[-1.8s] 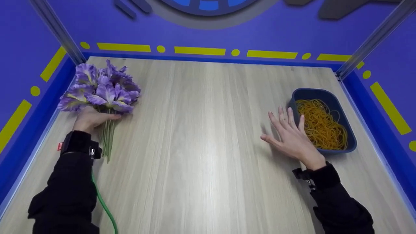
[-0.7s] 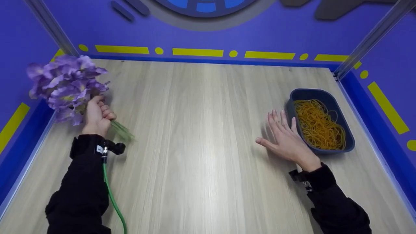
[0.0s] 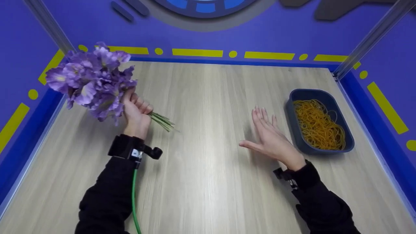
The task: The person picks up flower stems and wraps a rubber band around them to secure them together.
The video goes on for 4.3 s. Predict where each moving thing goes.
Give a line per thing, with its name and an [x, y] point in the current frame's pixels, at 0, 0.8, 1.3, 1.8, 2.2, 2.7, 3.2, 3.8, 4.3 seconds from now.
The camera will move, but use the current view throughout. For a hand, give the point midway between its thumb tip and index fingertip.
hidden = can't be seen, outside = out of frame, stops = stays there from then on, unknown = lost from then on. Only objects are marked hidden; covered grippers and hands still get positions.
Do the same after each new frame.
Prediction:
bunch of purple flowers: [104, 90] [146, 103] [158, 109] [158, 107] [160, 107] [155, 106] [149, 106] [137, 107] [133, 107]
left hand: [137, 98] [180, 108] [192, 115] [193, 115] [189, 115] [183, 115] [177, 112] [168, 111] [164, 110]
right hand: [249, 129] [214, 135] [219, 142] [222, 142] [223, 141] [223, 142] [224, 142] [231, 139] [255, 123]

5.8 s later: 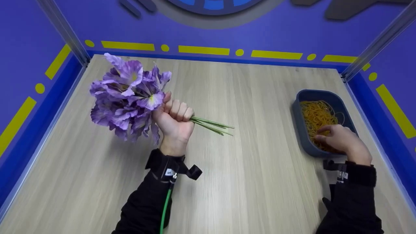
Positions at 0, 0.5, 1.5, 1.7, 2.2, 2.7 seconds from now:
yellow rubber band: hidden hidden [334, 110] [331, 108] [300, 116] [262, 126]
right hand: [316, 137] [315, 143] [341, 110] [341, 107] [310, 115] [268, 124]

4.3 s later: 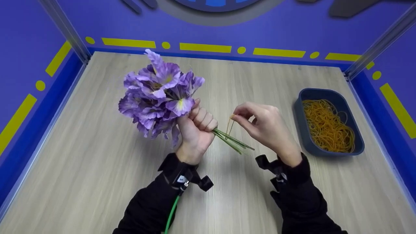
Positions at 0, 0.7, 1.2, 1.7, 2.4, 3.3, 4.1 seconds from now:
bunch of purple flowers: [168, 104] [161, 103] [145, 101] [136, 101] [132, 102] [159, 104] [135, 105]
yellow rubber band: [229, 127] [225, 125] [210, 129] [201, 132] [202, 135] [225, 134] [207, 130]
left hand: [196, 113] [190, 113] [176, 109] [168, 107] [168, 108] [190, 116] [170, 111]
right hand: [236, 120] [232, 118] [212, 142] [200, 156] [207, 157] [228, 119] [201, 153]

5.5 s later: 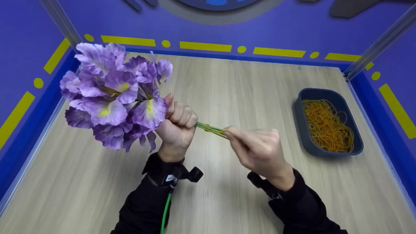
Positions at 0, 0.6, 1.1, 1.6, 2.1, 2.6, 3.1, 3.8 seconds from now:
bunch of purple flowers: [127, 103] [139, 110] [119, 110] [105, 111] [109, 112] [110, 112] [109, 110] [113, 108]
yellow rubber band: [209, 129] [220, 142] [206, 136] [197, 132] [205, 134] [208, 136] [206, 131] [208, 134]
left hand: [172, 111] [179, 121] [162, 116] [154, 115] [159, 117] [160, 117] [156, 115] [160, 115]
right hand: [229, 135] [216, 129] [193, 152] [197, 157] [218, 153] [242, 155] [245, 147] [247, 144]

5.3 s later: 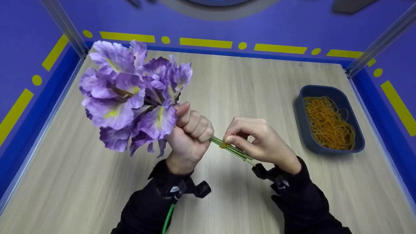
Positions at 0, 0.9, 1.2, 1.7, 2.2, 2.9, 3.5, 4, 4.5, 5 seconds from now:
bunch of purple flowers: [144, 105] [144, 102] [145, 102] [148, 99] [158, 94] [184, 79] [221, 66] [227, 68] [231, 69] [238, 76]
left hand: [187, 119] [183, 114] [185, 114] [188, 113] [195, 112] [209, 111] [228, 110] [227, 107] [230, 101] [238, 100]
right hand: [228, 144] [231, 137] [223, 143] [222, 143] [222, 151] [219, 150] [222, 142] [226, 142] [226, 140] [233, 134]

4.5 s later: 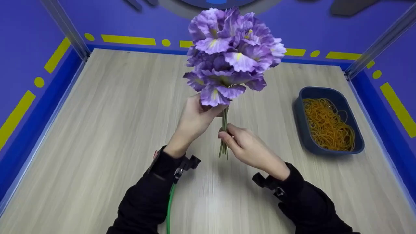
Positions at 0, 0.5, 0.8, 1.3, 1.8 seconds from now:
bunch of purple flowers: [230, 70] [237, 78] [232, 84] [228, 94] [228, 95]
left hand: [229, 102] [237, 102] [234, 103] [228, 111] [228, 113]
right hand: [226, 141] [233, 135] [233, 135] [231, 146] [230, 147]

